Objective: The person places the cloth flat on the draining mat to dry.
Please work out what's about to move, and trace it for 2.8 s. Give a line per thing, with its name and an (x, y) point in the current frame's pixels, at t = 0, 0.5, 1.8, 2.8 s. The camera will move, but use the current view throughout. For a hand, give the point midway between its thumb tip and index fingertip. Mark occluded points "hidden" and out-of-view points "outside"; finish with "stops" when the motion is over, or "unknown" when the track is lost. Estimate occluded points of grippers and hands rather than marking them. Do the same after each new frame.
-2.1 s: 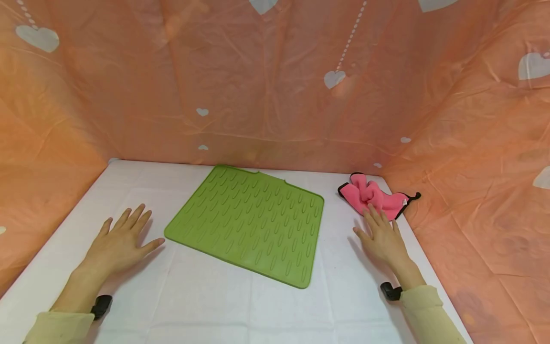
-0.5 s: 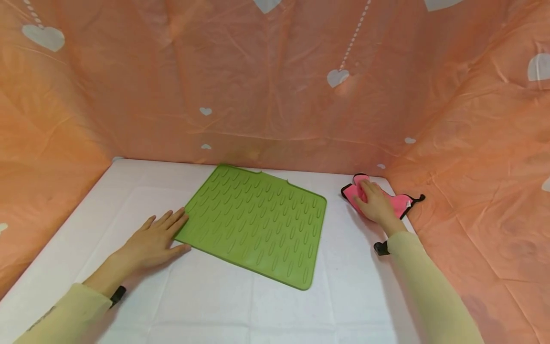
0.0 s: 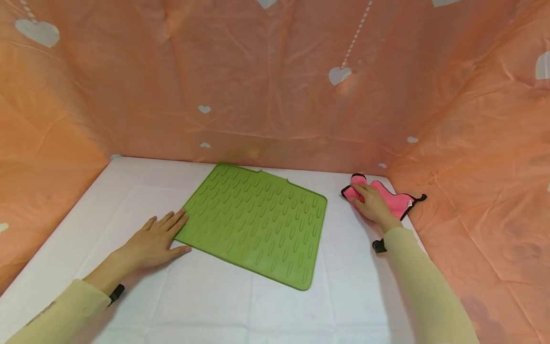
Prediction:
pink cloth with black trim: (379, 198) (379, 199) (346, 181) (260, 214)
right hand: (349, 192) (351, 192) (348, 170) (258, 206)

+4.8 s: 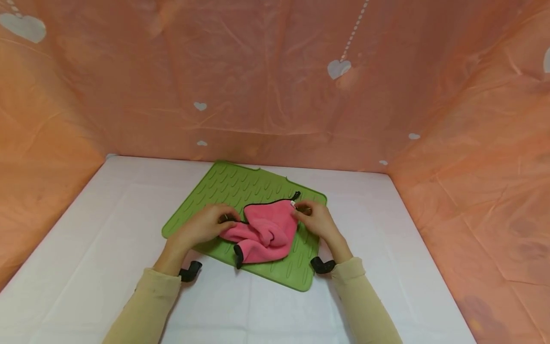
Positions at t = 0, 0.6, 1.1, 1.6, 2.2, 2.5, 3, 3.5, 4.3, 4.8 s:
pink cloth with black trim: (264, 232) (263, 232) (265, 228) (264, 226) (262, 220) (261, 219) (262, 220) (261, 221) (258, 223) (254, 212)
left hand: (234, 224) (235, 225) (232, 217) (227, 208) (213, 200) (208, 206) (211, 209) (217, 209) (216, 213) (206, 201)
right hand: (290, 210) (286, 214) (291, 207) (303, 200) (312, 198) (316, 204) (310, 199) (267, 191) (259, 191) (261, 173)

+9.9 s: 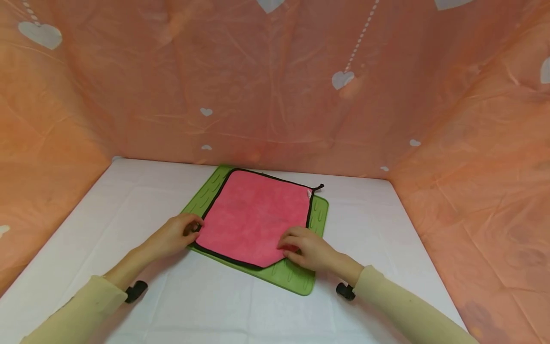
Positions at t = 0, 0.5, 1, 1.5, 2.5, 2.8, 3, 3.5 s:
right hand: (277, 253) (272, 251) (274, 251) (274, 254) (280, 267) (277, 275) (281, 275) (284, 273)

